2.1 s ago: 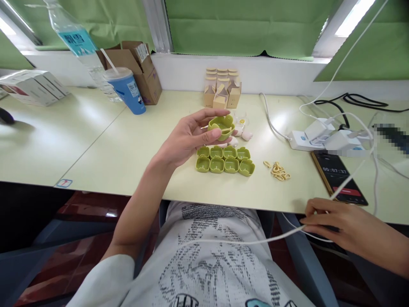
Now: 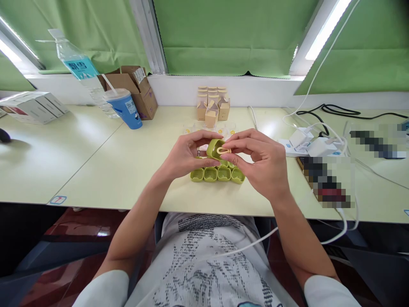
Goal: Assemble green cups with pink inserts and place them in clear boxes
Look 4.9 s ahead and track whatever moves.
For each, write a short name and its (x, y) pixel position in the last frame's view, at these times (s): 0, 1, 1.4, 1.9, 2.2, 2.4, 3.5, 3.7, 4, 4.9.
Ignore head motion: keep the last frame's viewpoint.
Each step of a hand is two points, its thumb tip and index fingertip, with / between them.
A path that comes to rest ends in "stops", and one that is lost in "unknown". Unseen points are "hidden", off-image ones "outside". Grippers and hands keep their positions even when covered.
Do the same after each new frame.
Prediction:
green plastic cup: (216, 150) (217, 153) (221, 154) (225, 145) (223, 145) (225, 145) (229, 140) (228, 140) (223, 144) (223, 149)
small yellow ring: (223, 151) hidden hidden hidden hidden hidden (217, 145) (215, 144) hidden hidden
left hand: (223, 169)/(223, 139) (224, 172)/(222, 141) (222, 167)/(220, 144) (224, 155)/(216, 138) (223, 155)/(211, 144) (222, 150)/(215, 146) (219, 147)/(211, 147) (220, 148)/(211, 144) (223, 150)/(215, 148) (222, 149)/(215, 150)
right hand: (224, 152)/(221, 151) (219, 153)/(215, 156) (216, 156)/(218, 137) (228, 137)/(225, 136) (226, 140)/(223, 137) (226, 139)/(219, 130) (219, 157)/(224, 130) (217, 157)/(222, 128) (213, 155)/(216, 130) (213, 155)/(215, 134)

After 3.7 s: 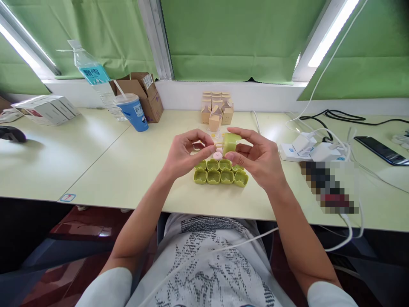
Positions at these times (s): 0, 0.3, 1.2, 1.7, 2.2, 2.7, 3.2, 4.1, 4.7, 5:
green plastic cup: (231, 143) (226, 147) (226, 152) (227, 153) (232, 148) (231, 142) (228, 143) (184, 175) (191, 169) (191, 169)
green plastic cup: hidden hidden hidden hidden hidden hidden hidden (194, 140) (194, 131) (214, 145)
left hand: (223, 151)/(214, 147) (226, 153)/(219, 151) (225, 152)/(218, 153) (221, 149)/(219, 154) (227, 152)/(218, 152) (224, 145)/(215, 150) (222, 143)/(212, 149) (194, 149)/(199, 145) (197, 138)/(197, 140) (214, 153)/(214, 149)
right hand: (221, 159)/(225, 131) (217, 158)/(220, 134) (217, 157)/(220, 137) (220, 156)/(221, 139) (223, 156)/(226, 134) (229, 149)/(227, 131) (223, 152)/(227, 132) (183, 192)/(178, 178) (200, 167)/(202, 156) (221, 154)/(216, 156)

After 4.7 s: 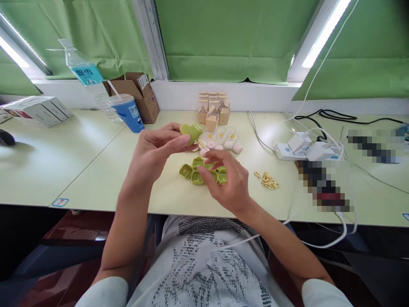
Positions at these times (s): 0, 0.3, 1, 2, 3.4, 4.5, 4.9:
green plastic cup: (186, 171) (186, 171) (186, 171) (186, 171) (171, 161) hidden hidden
green plastic cup: hidden (219, 145) (215, 153) (176, 156) (188, 155) stops
left hand: (194, 140)/(193, 142) (211, 155)/(210, 151) (217, 172)/(216, 145) (172, 163)/(176, 153) (169, 165)/(174, 159) (184, 178)/(187, 172) (194, 178)/(194, 181)
right hand: (197, 169)/(198, 158) (218, 155)/(213, 157) (211, 161)/(215, 168) (223, 152)/(216, 155) (237, 147)/(230, 148) (257, 173)/(256, 175) (254, 150)/(251, 151)

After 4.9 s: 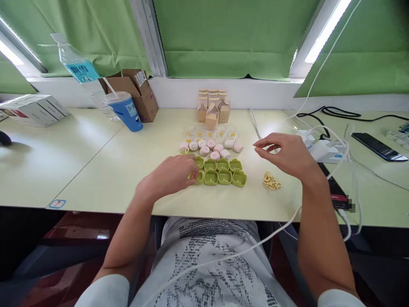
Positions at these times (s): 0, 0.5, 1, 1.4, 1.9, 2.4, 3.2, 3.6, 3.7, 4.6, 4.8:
green plastic cup: (198, 177) (198, 138) (208, 148) (214, 154) (214, 156) (214, 155) (230, 135) (231, 135) (229, 137) (223, 142) (224, 142)
small yellow ring: (255, 147) (234, 141) (226, 151) (220, 154) hidden hidden hidden hidden hidden hidden hidden
left hand: (193, 179)/(193, 182) (195, 142)/(188, 140) (217, 160)/(216, 146) (218, 166)/(220, 139) (219, 168)/(218, 140) (220, 172)/(215, 142) (217, 151)/(208, 145) (217, 155)/(213, 153) (218, 155)/(213, 153) (217, 148)/(216, 154) (213, 149)/(214, 154)
right hand: (255, 149)/(252, 150) (238, 149)/(237, 145) (227, 152)/(225, 147) (223, 153)/(220, 160) (220, 157)/(212, 163) (221, 158)/(210, 159) (225, 145)/(230, 132) (237, 134)/(235, 135) (237, 133)/(233, 136) (228, 139)/(227, 145) (227, 139)/(227, 140)

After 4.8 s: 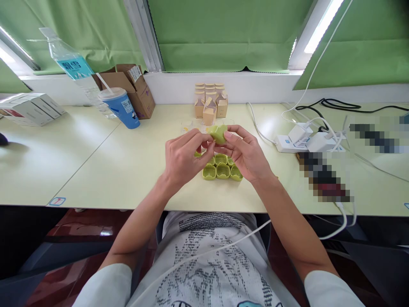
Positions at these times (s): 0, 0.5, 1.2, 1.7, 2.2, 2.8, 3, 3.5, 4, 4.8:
green plastic cup: (219, 134) (222, 134) (217, 139) (219, 141) (223, 140) (219, 141) (216, 142) (196, 150) (181, 168) (184, 174)
left hand: (210, 142)/(211, 148) (209, 144)/(210, 145) (217, 134)/(206, 150) (219, 137)/(205, 152) (217, 136)/(204, 152) (214, 137)/(204, 148) (210, 139)/(203, 148) (208, 158)/(201, 142) (180, 177)/(184, 167) (176, 171)/(186, 172)
right hand: (223, 131)/(224, 132) (225, 130)/(221, 123) (211, 155)/(220, 137) (211, 155)/(211, 131) (214, 150)/(215, 130) (212, 151)/(211, 132) (208, 154)/(208, 134) (198, 161)/(201, 155) (215, 144)/(212, 147) (217, 146)/(215, 151)

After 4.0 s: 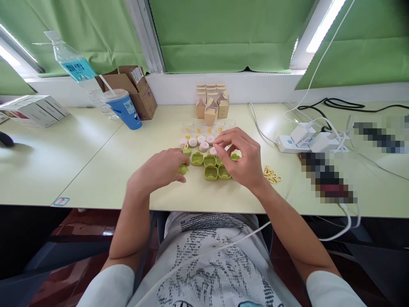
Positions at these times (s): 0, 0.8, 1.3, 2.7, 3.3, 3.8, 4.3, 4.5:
green plastic cup: (183, 169) (186, 175) hidden (185, 179) stops
green plastic cup: (197, 159) (197, 159) (197, 159) (210, 146) (213, 148) stops
left hand: (182, 178)/(186, 168) (178, 171)/(187, 173) (188, 171)/(192, 165) (208, 155)/(207, 145) (213, 158)/(218, 140) (216, 162)/(215, 140) (216, 165)/(214, 140) (217, 166)/(213, 139)
right hand: (217, 145)/(214, 148) (219, 146)/(216, 152) (266, 161)/(264, 161) (249, 148)/(242, 145) (225, 148)/(218, 155) (221, 150)/(217, 158) (221, 151)/(212, 156) (219, 151)/(212, 158)

